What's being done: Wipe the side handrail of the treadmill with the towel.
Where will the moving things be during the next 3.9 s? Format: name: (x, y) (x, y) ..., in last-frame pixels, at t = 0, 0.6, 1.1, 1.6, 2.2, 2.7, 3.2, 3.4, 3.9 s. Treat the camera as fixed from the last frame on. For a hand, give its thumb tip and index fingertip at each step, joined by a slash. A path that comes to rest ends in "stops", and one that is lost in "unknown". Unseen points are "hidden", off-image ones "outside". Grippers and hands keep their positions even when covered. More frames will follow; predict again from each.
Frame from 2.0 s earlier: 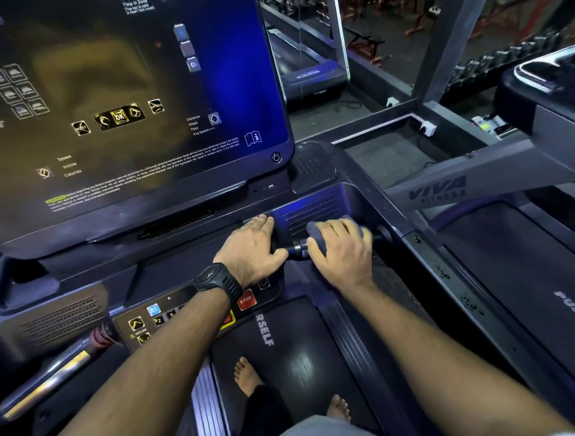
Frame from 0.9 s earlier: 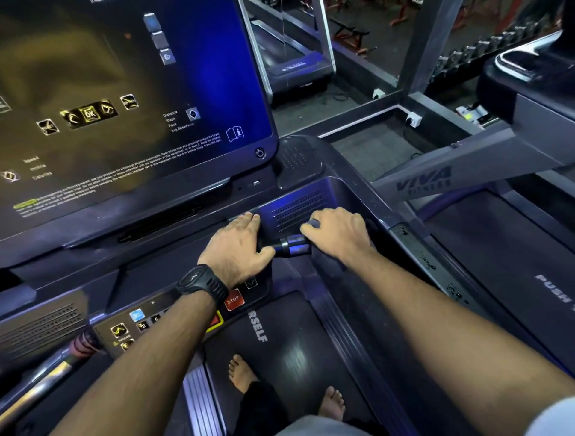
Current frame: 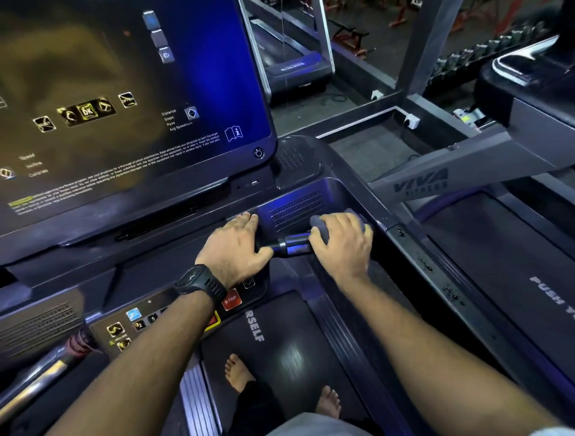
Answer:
dark grey towel: (332, 227) (309, 227) (312, 236) (302, 248) (311, 235) (308, 207) (298, 199) (298, 195) (317, 195)
left hand: (267, 246)/(253, 215) (268, 246)/(252, 214) (265, 247)/(252, 215) (268, 247)/(252, 215) (264, 245)/(252, 214) (252, 222)/(258, 188) (237, 201)/(258, 170) (246, 205)/(270, 173) (249, 208)/(273, 171)
right hand: (318, 230)/(324, 230) (287, 234)/(296, 225) (271, 229)/(282, 229) (271, 228)/(284, 231) (301, 264)/(304, 222) (311, 203)/(320, 183) (288, 188)/(320, 201) (289, 179)/(320, 189) (310, 186)/(338, 196)

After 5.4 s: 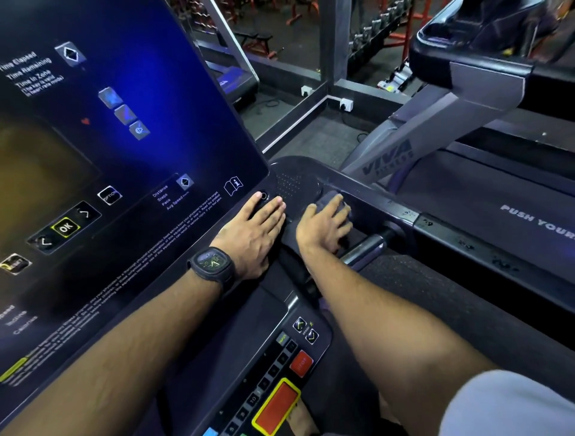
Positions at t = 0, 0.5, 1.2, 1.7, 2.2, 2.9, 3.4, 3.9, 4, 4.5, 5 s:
dark grey towel: (322, 211) (313, 230) (317, 228) (310, 219) (323, 211) (317, 212) (314, 230) (315, 226) (307, 221) (347, 201) (380, 198)
left hand: (272, 252)/(283, 207) (272, 252)/(283, 206) (272, 251)/(283, 206) (273, 252)/(284, 206) (271, 253)/(284, 206) (273, 252)/(284, 206) (272, 252)/(283, 207) (272, 252)/(283, 207) (271, 252)/(283, 207) (289, 238)/(293, 204) (285, 236)/(291, 205)
right hand: (316, 206)/(344, 201) (313, 221)/(343, 226) (314, 220)/(343, 220) (300, 212)/(328, 201) (319, 204)/(347, 201) (309, 204)/(338, 195) (322, 217)/(352, 225) (309, 221)/(343, 218) (299, 221)/(332, 204) (345, 222)/(328, 195) (360, 218)/(352, 214)

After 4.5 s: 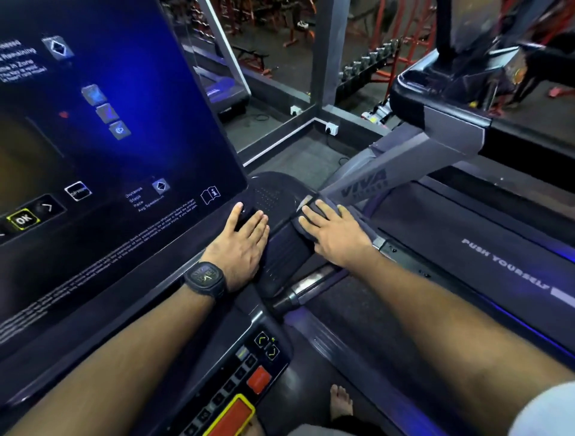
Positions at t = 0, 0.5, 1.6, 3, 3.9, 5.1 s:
dark grey towel: (320, 221) (351, 221) (283, 211) (288, 204) (280, 212) (271, 203)
left hand: (261, 253)/(268, 219) (257, 250)/(266, 220) (252, 250)/(254, 222) (253, 259)/(237, 212) stops
right hand: (317, 241)/(303, 214) (331, 239)/(324, 234) (271, 221)/(269, 199) (267, 211)/(264, 191) (260, 221)/(256, 201) (248, 214)/(235, 196)

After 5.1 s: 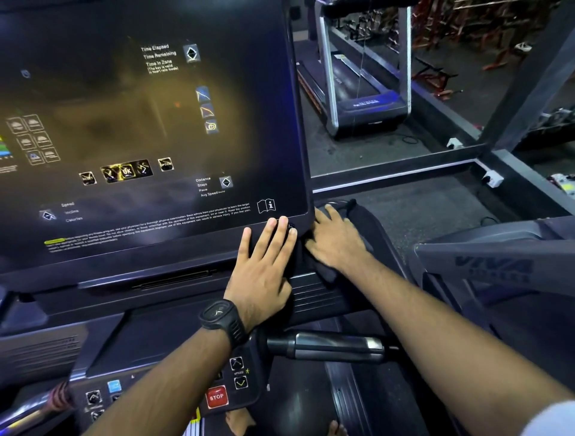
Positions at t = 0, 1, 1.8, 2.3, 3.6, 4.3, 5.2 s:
dark grey towel: (336, 237) (348, 232) (362, 235) (361, 236) (370, 257) (396, 282) (397, 281)
left hand: (281, 283)/(288, 229) (280, 282)/(288, 228) (279, 283)/(288, 229) (283, 282)/(293, 229) (304, 283)/(325, 245) (352, 273)/(354, 236) (361, 274)/(352, 229)
right hand: (306, 237)/(306, 214) (318, 233)/(325, 209) (340, 227)/(363, 208) (333, 225)/(353, 203) (355, 242)/(374, 220) (365, 276)/(387, 250) (385, 255)/(409, 247)

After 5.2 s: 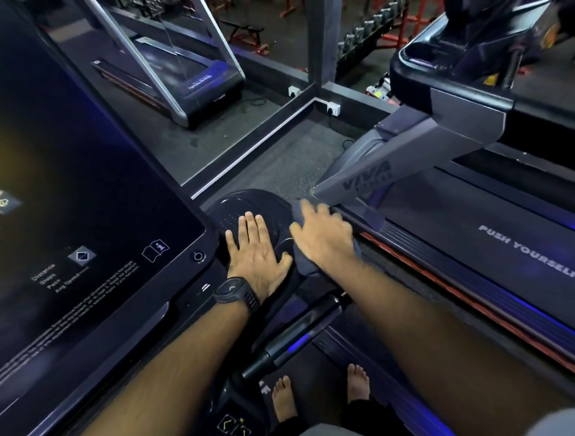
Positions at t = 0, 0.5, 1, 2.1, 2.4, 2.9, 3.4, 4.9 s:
dark grey towel: (316, 237) (305, 226) (292, 221) (306, 233) (309, 230) (327, 249) (341, 249) (347, 258)
left hand: (286, 250)/(255, 216) (279, 243)/(254, 213) (273, 232)/(255, 209) (276, 238)/(260, 209) (278, 237)/(262, 210) (285, 241)/(263, 211) (288, 245)/(267, 212) (294, 251)/(286, 222)
right hand: (295, 222)/(309, 203) (283, 219)/(297, 199) (272, 199)/(273, 182) (291, 209)/(304, 200) (287, 229)/(297, 201) (314, 219)/(327, 217) (312, 245)/(330, 223) (328, 240)/(349, 229)

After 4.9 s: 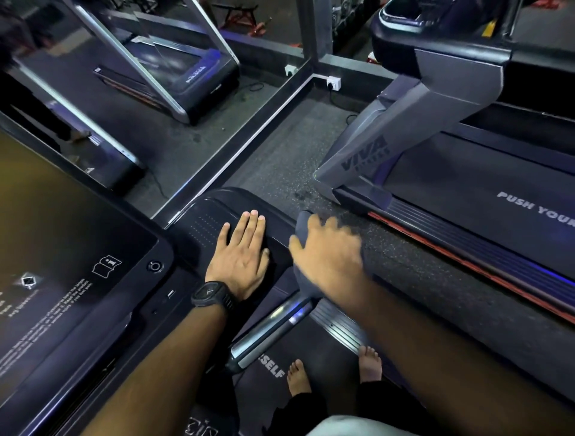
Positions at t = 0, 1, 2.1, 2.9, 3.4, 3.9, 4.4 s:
dark grey towel: (318, 252) (310, 253) (328, 259) (339, 261) (339, 273) (354, 274) (356, 274)
left hand: (265, 249)/(257, 219) (275, 248)/(264, 217) (286, 254)/(276, 221) (300, 265)/(284, 224) (308, 281)/(288, 227) (311, 285)/(291, 230) (317, 289)/(297, 232)
right hand: (295, 236)/(320, 221) (287, 234)/(307, 216) (296, 248)/(318, 227) (304, 254)/(325, 233) (321, 235)/(338, 234) (326, 250)/(349, 239) (324, 274)/(343, 250)

